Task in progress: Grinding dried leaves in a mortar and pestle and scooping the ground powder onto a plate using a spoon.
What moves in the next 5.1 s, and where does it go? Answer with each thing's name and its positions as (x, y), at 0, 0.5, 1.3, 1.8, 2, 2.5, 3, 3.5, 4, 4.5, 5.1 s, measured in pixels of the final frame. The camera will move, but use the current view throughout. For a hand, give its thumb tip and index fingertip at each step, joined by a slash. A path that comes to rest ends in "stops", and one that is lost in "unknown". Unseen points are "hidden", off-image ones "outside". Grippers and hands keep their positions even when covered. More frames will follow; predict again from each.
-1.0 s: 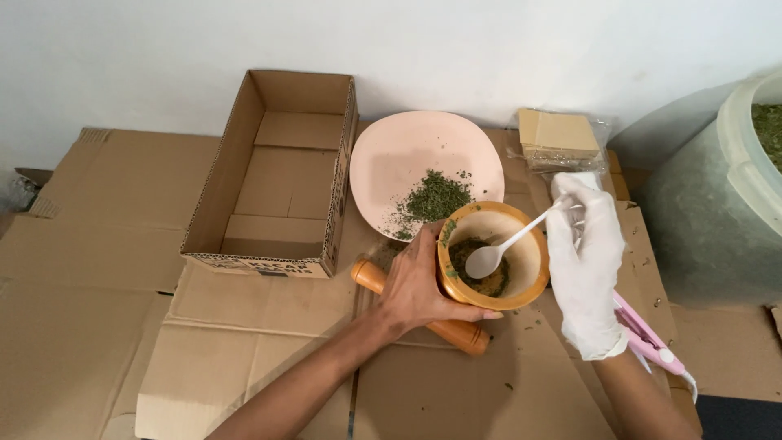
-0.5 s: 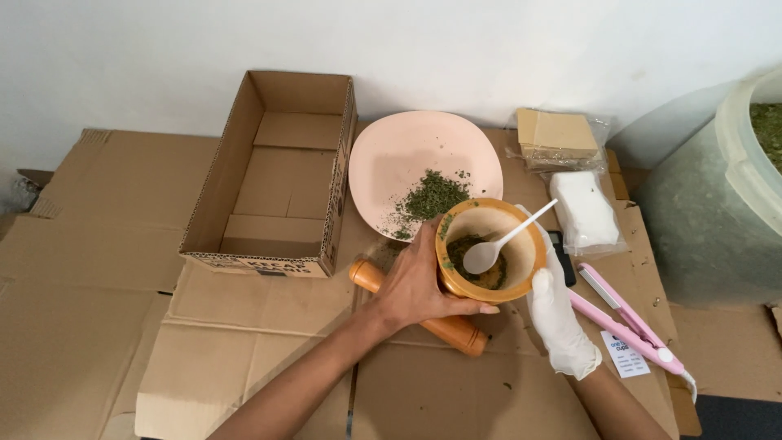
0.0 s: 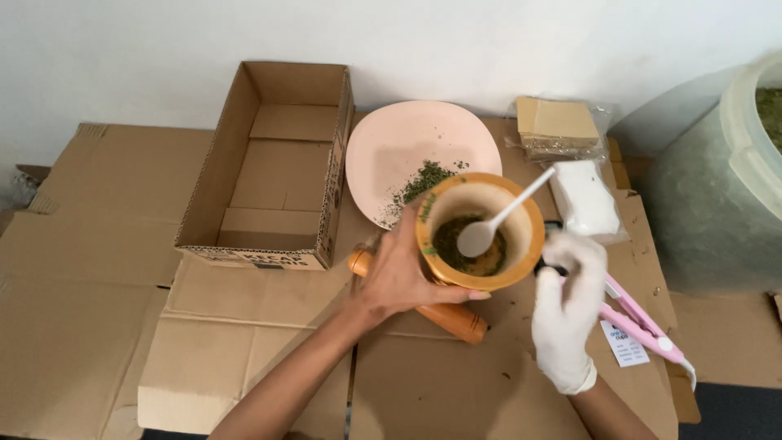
yellow-orange mortar: (479, 233) (364, 267) (254, 313) (258, 330) (262, 321) stops
white plastic spoon: (499, 219) (386, 239) (267, 278) (273, 299) (277, 290) stops
wooden pestle: (419, 297) (418, 310) (380, 288) (360, 288) (349, 281) (354, 276) (354, 276) (354, 274) (359, 277) (395, 282) (448, 244)
pink plate with ground leaves: (423, 165) (423, 165) (423, 165) (423, 165) (423, 165) (423, 165) (439, 178) (465, 213) (468, 200) (461, 204) (461, 204)
left hand: (476, 294)/(432, 189) (384, 329)/(313, 243) (230, 315)/(305, 329) (300, 368)/(201, 344) (303, 359)/(202, 332) (298, 384)/(191, 345) (395, 364)/(393, 335) (429, 331)/(416, 287) (394, 296)/(404, 263) (426, 291)/(443, 271) (205, 358)/(160, 321)
right hand: (530, 275)/(544, 234) (443, 334)/(444, 303) (399, 300)/(393, 270) (398, 307)/(393, 275) (382, 295)/(374, 268) (452, 241)/(439, 222) (474, 231)/(464, 225) (502, 270)/(485, 259) (500, 263)/(489, 252) (426, 308)/(430, 248) (480, 258)/(513, 208)

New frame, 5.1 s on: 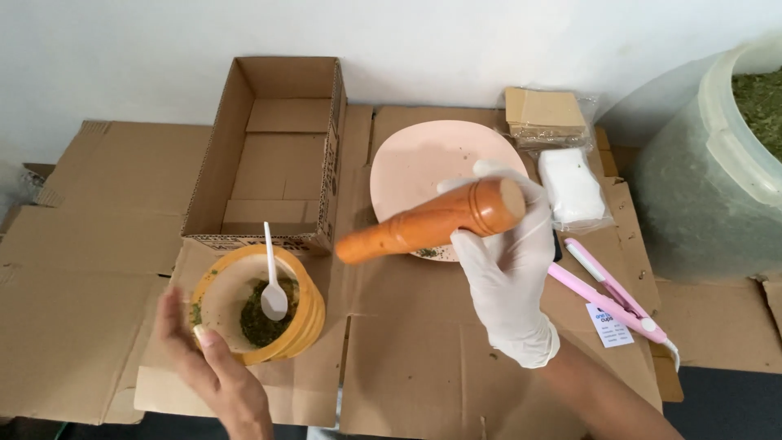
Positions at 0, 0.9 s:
yellow-orange mortar: (257, 304) (291, 295)
wooden pestle: (431, 222) (279, 262)
left hand: (203, 330)/(161, 297) (230, 320)/(224, 274)
right hand: (459, 232)/(488, 184) (251, 260)/(240, 198)

